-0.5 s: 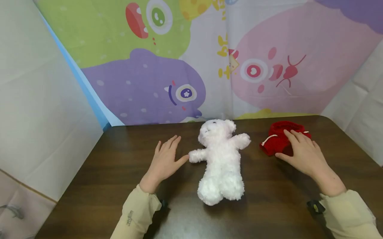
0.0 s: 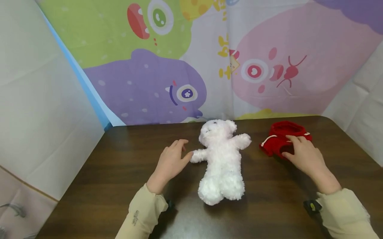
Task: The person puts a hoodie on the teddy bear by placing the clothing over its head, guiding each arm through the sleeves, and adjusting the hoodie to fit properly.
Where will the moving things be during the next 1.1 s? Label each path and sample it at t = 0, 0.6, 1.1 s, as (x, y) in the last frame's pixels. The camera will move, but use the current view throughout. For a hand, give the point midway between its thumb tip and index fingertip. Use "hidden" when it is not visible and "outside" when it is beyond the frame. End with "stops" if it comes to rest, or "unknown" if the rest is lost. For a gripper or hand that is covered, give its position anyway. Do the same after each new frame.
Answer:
small red hoodie: (283, 137) (278, 142) (265, 133)
left hand: (189, 146) (200, 146) (213, 140)
right hand: (277, 144) (280, 126) (269, 109)

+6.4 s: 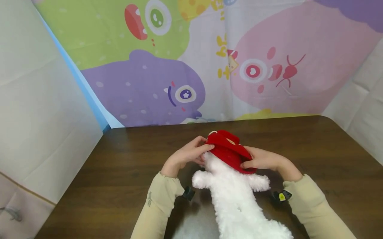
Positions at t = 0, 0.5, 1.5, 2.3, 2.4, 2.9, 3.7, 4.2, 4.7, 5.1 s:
white teddy bear: (232, 195) (225, 194) (214, 189) (214, 189) (215, 190) (215, 190) (217, 181) (217, 178) (220, 177) (224, 180)
small red hoodie: (228, 150) (228, 147) (216, 132) (217, 135) (217, 135) (218, 137) (217, 130) (214, 127) stops
left hand: (208, 144) (205, 140) (195, 139) (200, 142) (200, 142) (201, 151) (201, 141) (203, 137) (202, 136) (201, 132)
right hand: (234, 158) (237, 153) (228, 136) (221, 147) (221, 149) (222, 149) (225, 145) (225, 146) (218, 147) (221, 146)

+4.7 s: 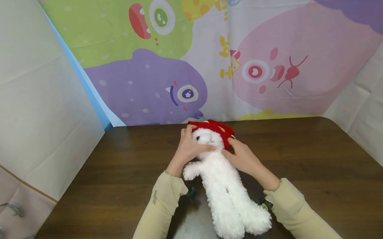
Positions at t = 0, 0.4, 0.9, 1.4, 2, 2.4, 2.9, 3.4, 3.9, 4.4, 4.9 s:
white teddy bear: (221, 176) (225, 179) (227, 180) (227, 178) (230, 171) (231, 171) (233, 171) (231, 172) (230, 171) (231, 166) (231, 167)
small red hoodie: (215, 127) (216, 125) (213, 125) (214, 123) (217, 116) (218, 115) (214, 115) (211, 116) (219, 117) (227, 108) (224, 110)
left hand: (204, 135) (203, 132) (200, 135) (199, 137) (203, 129) (203, 130) (198, 135) (197, 133) (199, 132) (196, 129) (203, 128)
right hand: (220, 146) (222, 145) (219, 147) (220, 144) (225, 138) (227, 137) (228, 137) (225, 138) (227, 139) (232, 130) (232, 132)

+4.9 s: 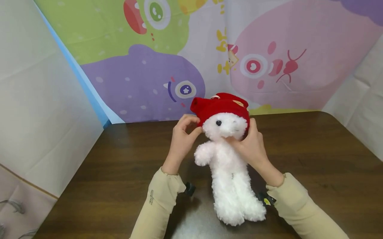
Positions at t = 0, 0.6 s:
left hand: (200, 125) (210, 138)
right hand: (230, 128) (237, 125)

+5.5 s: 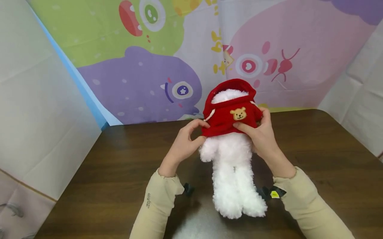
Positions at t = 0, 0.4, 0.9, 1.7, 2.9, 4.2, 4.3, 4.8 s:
white teddy bear: (232, 154) (227, 161) (225, 163) (225, 164) (215, 166) (234, 187) (234, 188) (220, 171)
small red hoodie: (230, 114) (219, 125) (219, 130) (222, 137) (216, 135) (220, 153) (220, 155) (221, 133)
left hand: (205, 130) (204, 123) (206, 124) (209, 128) (202, 124) (204, 139) (201, 140) (196, 131)
right hand: (239, 115) (228, 125) (227, 128) (237, 125) (223, 134) (225, 138) (224, 139) (230, 126)

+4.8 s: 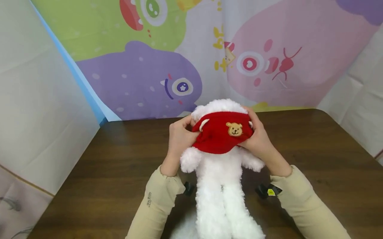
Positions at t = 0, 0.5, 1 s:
white teddy bear: (220, 169) (222, 171) (224, 177)
small red hoodie: (221, 131) (219, 141) (214, 150)
left hand: (196, 129) (198, 119) (209, 132)
right hand: (231, 124) (224, 130) (215, 136)

